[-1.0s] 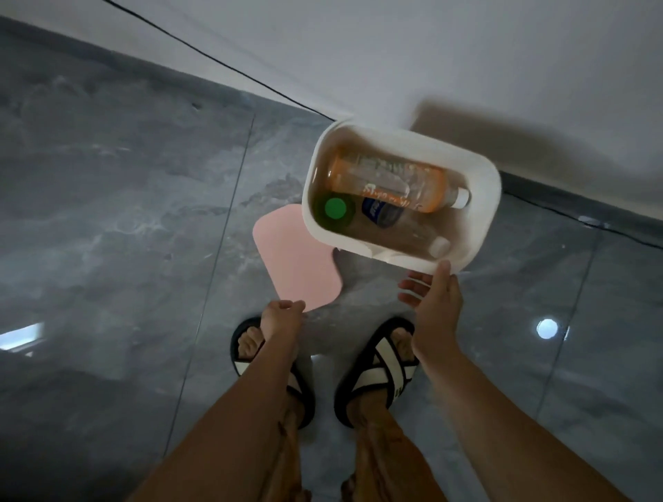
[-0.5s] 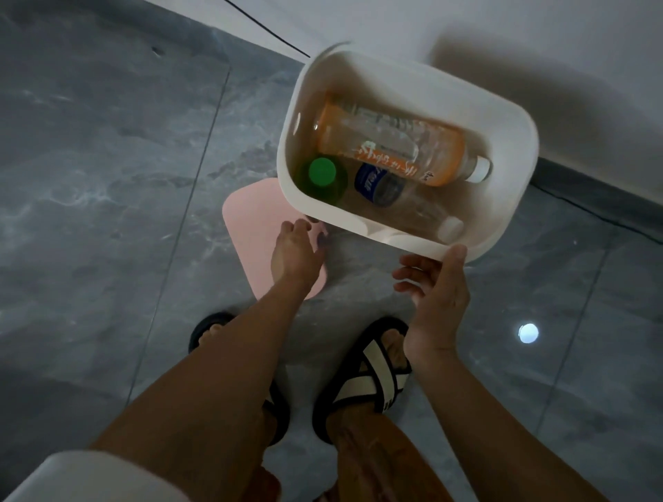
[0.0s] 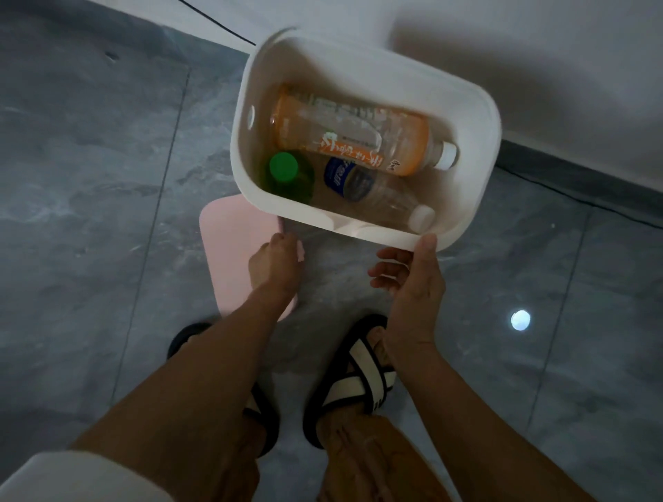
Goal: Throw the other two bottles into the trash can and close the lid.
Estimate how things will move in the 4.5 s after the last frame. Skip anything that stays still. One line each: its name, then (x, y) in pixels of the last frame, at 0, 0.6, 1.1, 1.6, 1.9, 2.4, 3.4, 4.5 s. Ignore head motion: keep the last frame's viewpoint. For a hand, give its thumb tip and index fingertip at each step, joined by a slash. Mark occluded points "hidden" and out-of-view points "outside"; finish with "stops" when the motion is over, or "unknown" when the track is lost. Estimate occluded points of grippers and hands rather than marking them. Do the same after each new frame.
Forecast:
pink trash can lid: (249, 257) (255, 288) (395, 41) (334, 195) (349, 195) (371, 190) (379, 143) (375, 135)
left hand: (296, 246)/(295, 242) (232, 304)/(205, 316) (145, 124)/(141, 184) (259, 255)/(249, 219) (271, 246)/(252, 206) (262, 233)/(251, 206) (343, 240)/(351, 247) (350, 236)/(353, 241)
right hand: (428, 238)/(390, 244) (438, 250)/(422, 258) (473, 251)/(453, 258) (466, 229)/(457, 226) (465, 210)/(460, 209) (494, 214)/(452, 230) (509, 209)/(471, 214) (502, 207)/(468, 216)

